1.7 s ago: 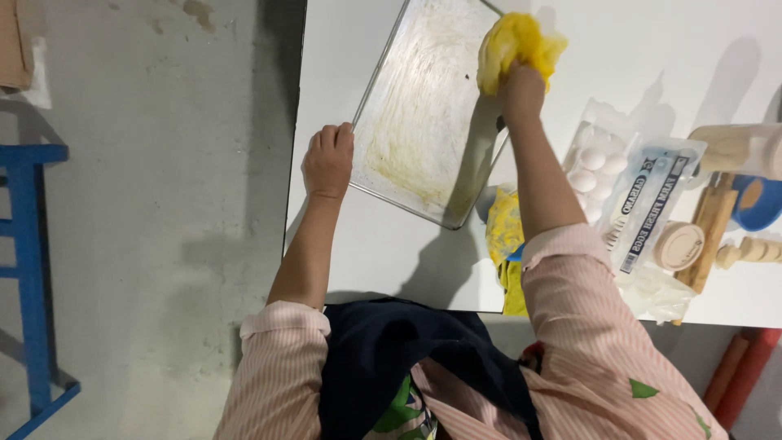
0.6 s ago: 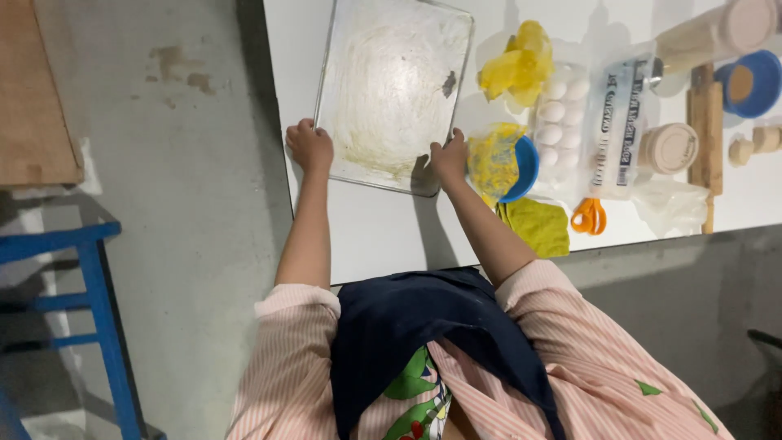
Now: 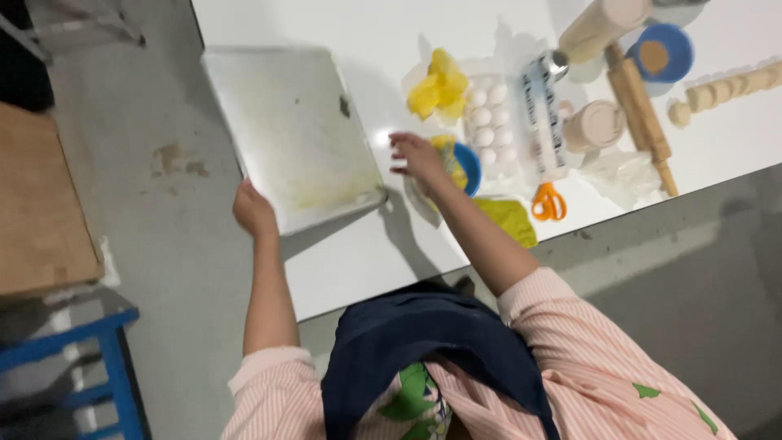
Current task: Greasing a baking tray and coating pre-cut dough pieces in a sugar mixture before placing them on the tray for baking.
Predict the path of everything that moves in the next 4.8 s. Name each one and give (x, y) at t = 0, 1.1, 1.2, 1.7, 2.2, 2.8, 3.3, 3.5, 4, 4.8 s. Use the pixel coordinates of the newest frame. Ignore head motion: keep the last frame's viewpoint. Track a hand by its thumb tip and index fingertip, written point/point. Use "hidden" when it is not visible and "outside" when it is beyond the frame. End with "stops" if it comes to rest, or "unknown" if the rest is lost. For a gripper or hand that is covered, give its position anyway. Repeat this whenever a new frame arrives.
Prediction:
metal baking tray: (296, 137) (307, 207) stops
small dough end piece: (679, 114) (679, 114) (679, 114) (615, 86) (593, 87) (525, 43) (545, 31) (543, 33) (545, 35) (554, 32)
left hand: (245, 184)/(251, 183) (389, 110)/(380, 92) (446, 108)/(440, 88) (543, 141)/(537, 125) (506, 145)/(495, 134) (484, 169)/(473, 160) (489, 164)/(479, 155) (489, 165)/(479, 156) stops
right hand: (398, 141)/(391, 133) (612, 195)/(612, 185) (589, 172)/(593, 161) (544, 121)/(554, 118) (567, 101)/(566, 94) (527, 33)/(515, 26) (528, 57)/(522, 42) (523, 69)/(519, 54) (536, 46)/(534, 37) (535, 58)/(537, 39)

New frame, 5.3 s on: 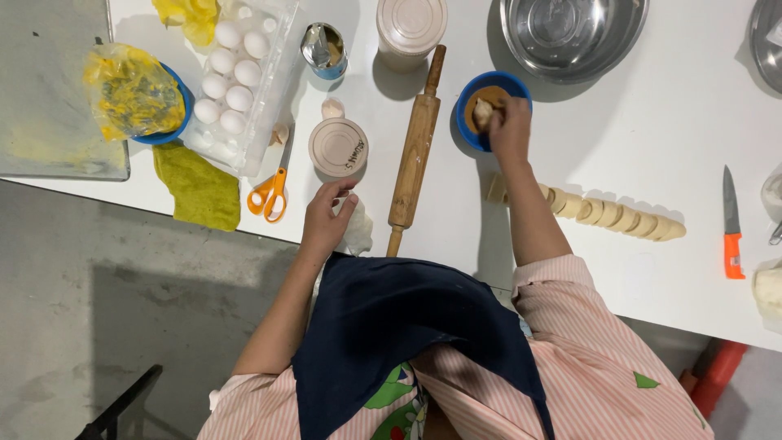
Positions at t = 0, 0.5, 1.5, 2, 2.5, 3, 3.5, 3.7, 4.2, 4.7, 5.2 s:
small dough end piece: (484, 112) (489, 115) (503, 126) (509, 117) (514, 116) (520, 102) (529, 113) (522, 110) (519, 120) (509, 116) (495, 120)
left hand: (355, 197)/(355, 180) (328, 192)/(326, 177) (213, 165)/(208, 155) (124, 185)/(131, 187) (81, 218)/(87, 212) (82, 221)/(75, 217) (125, 196)/(109, 197) (91, 222)/(91, 223) (104, 227)/(98, 227) (100, 236)/(93, 233) (101, 227)/(97, 225)
right hand: (496, 114)/(502, 99) (493, 119)/(502, 107) (512, 126)/(522, 117) (508, 125)/(526, 119) (533, 128)/(538, 115) (515, 113)/(537, 97) (533, 125)/(546, 117) (550, 122)/(550, 112) (511, 133)/(535, 126) (500, 118)/(517, 109) (524, 107)/(532, 98)

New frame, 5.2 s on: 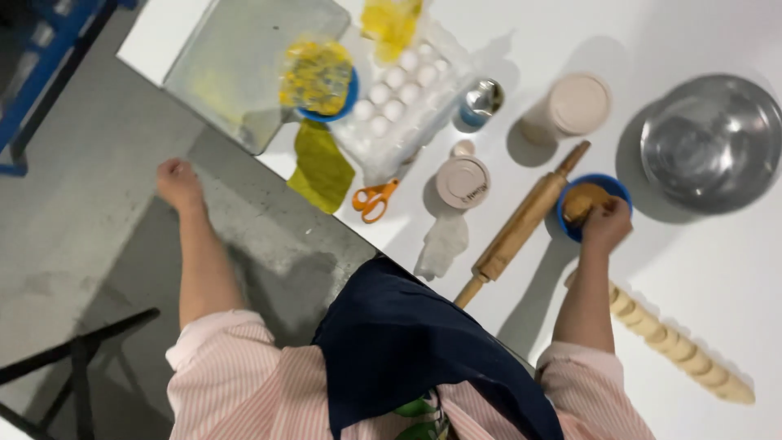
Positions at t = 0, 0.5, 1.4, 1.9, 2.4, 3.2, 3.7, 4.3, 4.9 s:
metal baking tray: (257, 59) (240, 65) (268, 76) (285, 100) (310, 135) (666, 285) (636, 205) (651, 255) (651, 255)
small dough end piece: (579, 205) (593, 241) (593, 241) (593, 241) (593, 241) (593, 241) (593, 241) (593, 241) (501, 229)
steel mixing bowl: (711, 143) (711, 143) (711, 143) (711, 143) (724, 266) outside outside hidden hidden
left hand: (181, 163)/(179, 160) (174, 95)/(162, 86) (174, 85)/(178, 79) unknown
right hand: (600, 202)/(611, 198) (589, 225)/(616, 206) (601, 257)/(614, 258) (618, 278)/(618, 279) (610, 241)/(595, 238) (682, 368)/(687, 360) (706, 349)/(698, 339) (572, 258)/(571, 252) (502, 231)/(499, 208)

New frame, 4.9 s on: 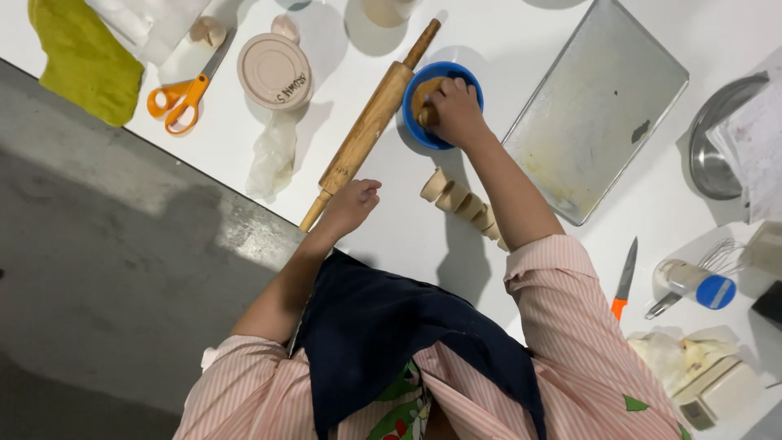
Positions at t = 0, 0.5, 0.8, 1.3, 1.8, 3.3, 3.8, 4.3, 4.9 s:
small dough end piece: (429, 114) (438, 111) (531, 126) (518, 151) stops
round dough slice: (435, 186) (435, 186) (435, 186) (435, 186) (425, 181) (445, 134) (444, 110) (437, 106) (439, 104)
left hand: (377, 198)/(378, 187) (380, 193)/(381, 183) (383, 193)/(386, 183) (389, 200)/(391, 189) (386, 199)/(389, 188) (426, 159)/(415, 136) (404, 168)/(400, 153) (406, 171)/(403, 158) (405, 174)/(403, 161)
right hand: (432, 127)/(427, 99) (430, 125)/(437, 106) (508, 132)/(520, 123) (475, 181)/(482, 168) (425, 197)/(416, 186) (444, 139)/(454, 124) (460, 100)/(452, 86) (437, 125)/(441, 99) (436, 113)/(451, 93)

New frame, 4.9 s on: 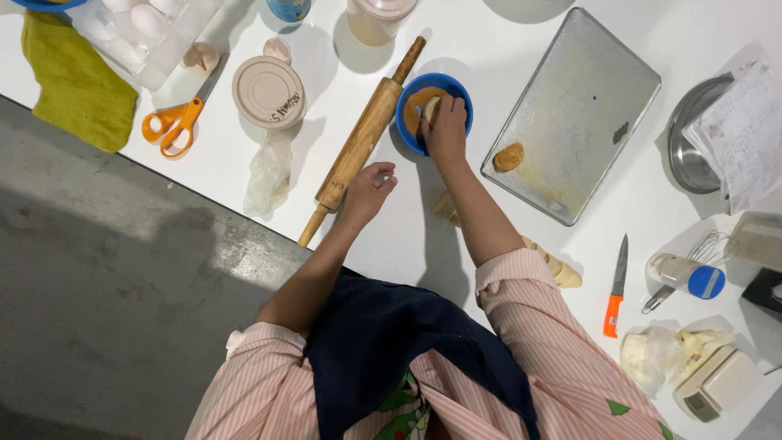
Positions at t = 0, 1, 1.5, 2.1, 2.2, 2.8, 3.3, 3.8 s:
round dough slice: (430, 112) (429, 136) (421, 150) (418, 135) (427, 128) (434, 146) (435, 140) (424, 139)
right hand: (424, 120)/(440, 101) (430, 147)/(434, 114) (420, 159)/(426, 137) (421, 147)/(425, 125) (427, 143)/(434, 120) (432, 153)/(440, 126) (431, 155)/(440, 128) (424, 154)/(431, 132)

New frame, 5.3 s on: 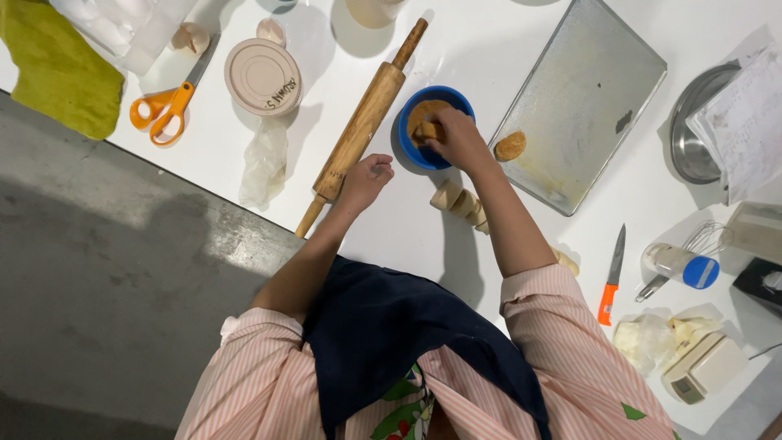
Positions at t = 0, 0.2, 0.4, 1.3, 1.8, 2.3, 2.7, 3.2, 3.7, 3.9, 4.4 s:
round dough slice: (426, 131) (423, 132) (426, 127) (437, 130) (435, 127) (424, 129) (434, 124) (430, 122) (509, 155) (524, 165) (519, 165)
right hand: (429, 143)/(431, 119) (425, 148)/(427, 120) (427, 142)/(430, 117) (432, 138)/(441, 124) (431, 139)/(445, 111) (426, 130)/(434, 118) (433, 127)/(447, 105) (424, 129)/(437, 107) (512, 152)/(511, 144) (521, 160)/(528, 157) (484, 151)/(505, 135)

